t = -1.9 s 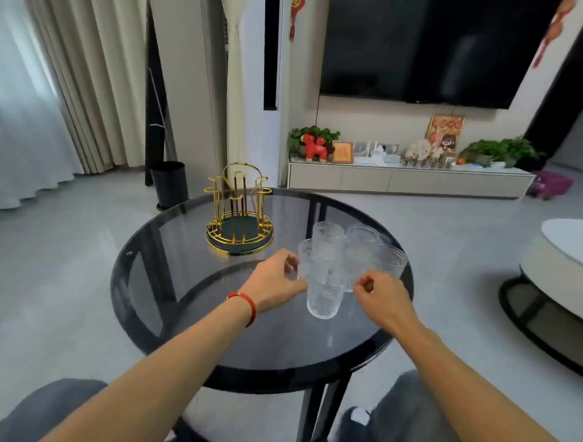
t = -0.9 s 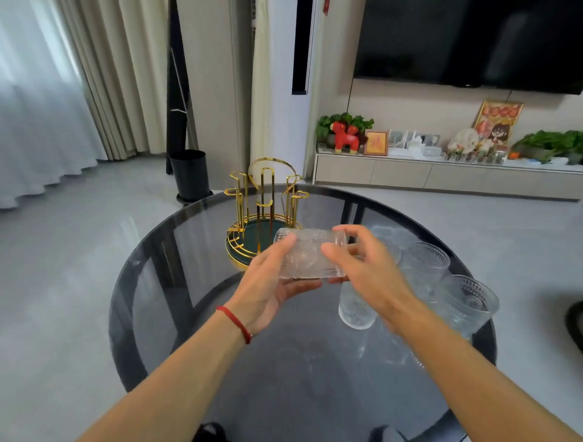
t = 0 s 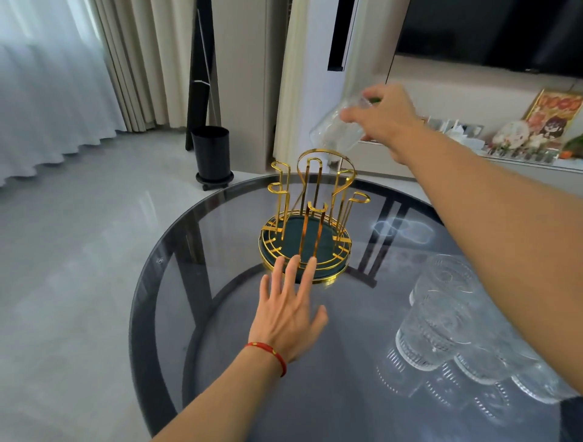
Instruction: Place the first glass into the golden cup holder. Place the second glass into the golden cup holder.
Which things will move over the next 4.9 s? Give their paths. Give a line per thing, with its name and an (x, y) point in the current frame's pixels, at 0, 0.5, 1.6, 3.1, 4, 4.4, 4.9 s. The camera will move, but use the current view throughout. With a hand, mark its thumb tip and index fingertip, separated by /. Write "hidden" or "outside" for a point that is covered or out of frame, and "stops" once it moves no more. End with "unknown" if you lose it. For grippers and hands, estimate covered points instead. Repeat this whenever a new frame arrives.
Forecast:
clear ribbed glass: (342, 128) (313, 174) (311, 181) stops
clear ribbed glass: (433, 332) (433, 332) (433, 332) (366, 288) (385, 163) (361, 171) (345, 194)
left hand: (324, 302)/(311, 257) (323, 301)/(307, 258) (348, 309)/(325, 263) (346, 257)/(355, 269) (326, 309)/(323, 269) (325, 308)/(322, 271) (325, 308)/(318, 274)
right hand: (340, 114)/(363, 92) (316, 171)/(304, 145) (434, 224)/(426, 224) (396, 293)/(389, 263) (384, 151)/(407, 127) (362, 166)/(372, 138) (346, 195)/(349, 157)

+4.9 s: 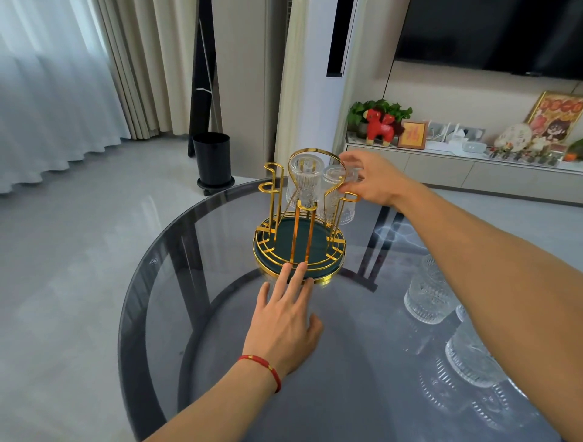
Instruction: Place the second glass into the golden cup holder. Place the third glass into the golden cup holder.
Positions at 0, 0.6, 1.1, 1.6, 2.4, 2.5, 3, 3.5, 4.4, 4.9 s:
clear ribbed glass: (433, 292) (433, 292) (433, 292) (420, 286) (352, 281) (360, 279) (322, 150) (271, 135) (272, 176) (272, 188)
left hand: (318, 309)/(312, 275) (316, 311)/(313, 280) (320, 315)/(323, 281) (362, 326)/(361, 275) (356, 294)/(326, 259) (330, 275)/(315, 258) (296, 295)/(288, 257) (295, 288)/(288, 256) (308, 287)/(291, 260) (306, 288)/(291, 258)
right hand: (339, 195)/(343, 158) (381, 202)/(378, 176) (420, 295)/(440, 253) (401, 304)/(410, 240) (381, 282)/(368, 275) (386, 281)/(385, 262) (342, 131)/(362, 109) (262, 107)/(290, 104) (256, 162)/(274, 148) (267, 175)/(267, 152)

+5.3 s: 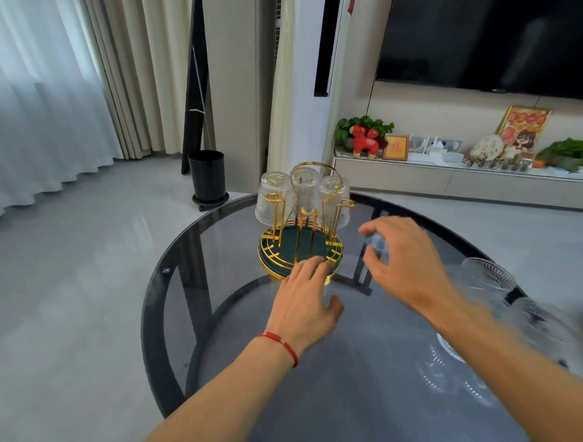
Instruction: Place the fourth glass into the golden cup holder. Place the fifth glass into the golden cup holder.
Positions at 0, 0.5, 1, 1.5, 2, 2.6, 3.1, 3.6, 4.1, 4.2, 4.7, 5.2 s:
clear ribbed glass: (463, 328) (463, 328) (466, 313) (363, 294) (355, 230) (277, 194) (277, 219) stops
clear ribbed glass: (537, 333) (537, 333) (537, 333) (537, 333) (537, 333) (537, 333) (537, 333) (537, 333) (537, 333) (537, 333) (515, 349) (371, 283)
left hand: (338, 297)/(332, 261) (397, 352)/(398, 295) (400, 345)/(394, 290) (394, 313)/(351, 266) (348, 285)/(313, 253) (309, 299)/(299, 265) (303, 302)/(299, 265) (306, 299)/(307, 281) (388, 337)/(391, 283) (398, 340)/(397, 285) (452, 378)/(435, 311) (396, 291)/(357, 271)
right hand: (369, 251)/(362, 235) (475, 349)/(491, 307) (449, 335)/(468, 281) (399, 291)/(385, 270) (370, 219)/(372, 209) (263, 184)/(285, 151) (258, 201)/(273, 180) (278, 212)/(283, 192) (475, 313)/(493, 285) (491, 324)/(539, 291) (486, 341)/(535, 281) (406, 291)/(377, 296)

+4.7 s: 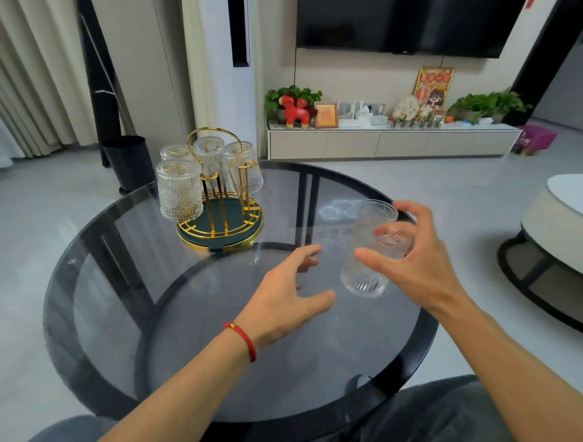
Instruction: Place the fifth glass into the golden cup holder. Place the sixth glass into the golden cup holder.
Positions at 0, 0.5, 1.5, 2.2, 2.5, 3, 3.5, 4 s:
clear ribbed glass: (375, 260) (266, 231) (238, 179) (247, 187) stops
clear ribbed glass: (374, 221) (374, 221) (374, 221) (374, 221) (373, 225) (341, 224) (270, 237) (223, 162)
left hand: (335, 294)/(323, 245) (282, 232)/(261, 225) (247, 264)/(234, 237) (265, 257)/(265, 232) (267, 256)/(270, 230) (281, 254)/(272, 228) (257, 222)/(262, 226) (235, 261)/(227, 234)
right hand: (355, 258)/(391, 204) (296, 232)/(278, 243) (228, 165)/(248, 137) (332, 232)/(337, 212) (355, 233)/(405, 206) (324, 237)/(348, 210) (275, 238)/(278, 217) (208, 159)/(227, 119)

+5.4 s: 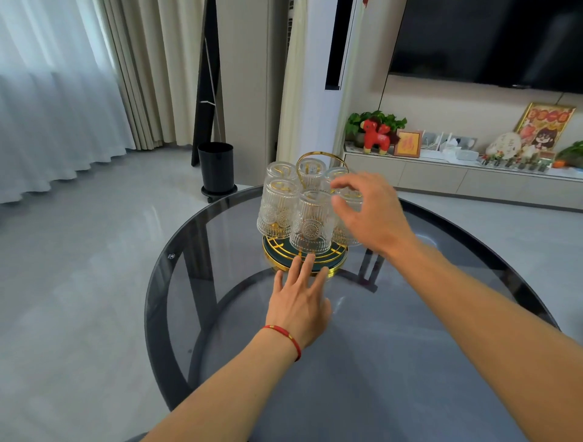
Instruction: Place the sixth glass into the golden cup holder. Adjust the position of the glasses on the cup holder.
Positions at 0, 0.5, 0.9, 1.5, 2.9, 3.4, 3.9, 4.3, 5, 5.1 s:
clear ribbed glass: (311, 175) (311, 175) (311, 175) (311, 175) (311, 175) (313, 175) (312, 170) (310, 168) (304, 160) (298, 158)
clear ribbed glass: (347, 217) (353, 217) (355, 217) (352, 206) stops
right hand: (335, 195)/(332, 186) (356, 226)/(346, 188) (371, 226)/(353, 191) (373, 169)/(361, 155) (365, 152)/(343, 170) (317, 129)/(306, 160) (308, 121)/(304, 171) (304, 122)/(306, 166) (310, 123)/(306, 152) (312, 129)/(310, 147)

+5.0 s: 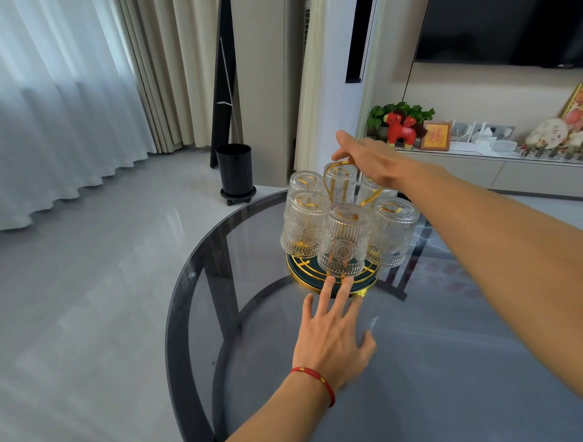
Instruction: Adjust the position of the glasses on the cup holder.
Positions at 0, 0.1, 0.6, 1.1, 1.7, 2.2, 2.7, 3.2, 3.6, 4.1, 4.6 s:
right hand: (338, 130)/(332, 160) (340, 136)/(337, 155) (315, 164)/(307, 178) (302, 163)/(298, 174) (304, 169)/(305, 178) (312, 166)/(303, 168) (298, 219)/(324, 195) (288, 212)/(314, 195) (292, 220)/(311, 191) (336, 238)/(344, 193) (337, 251)/(339, 200)

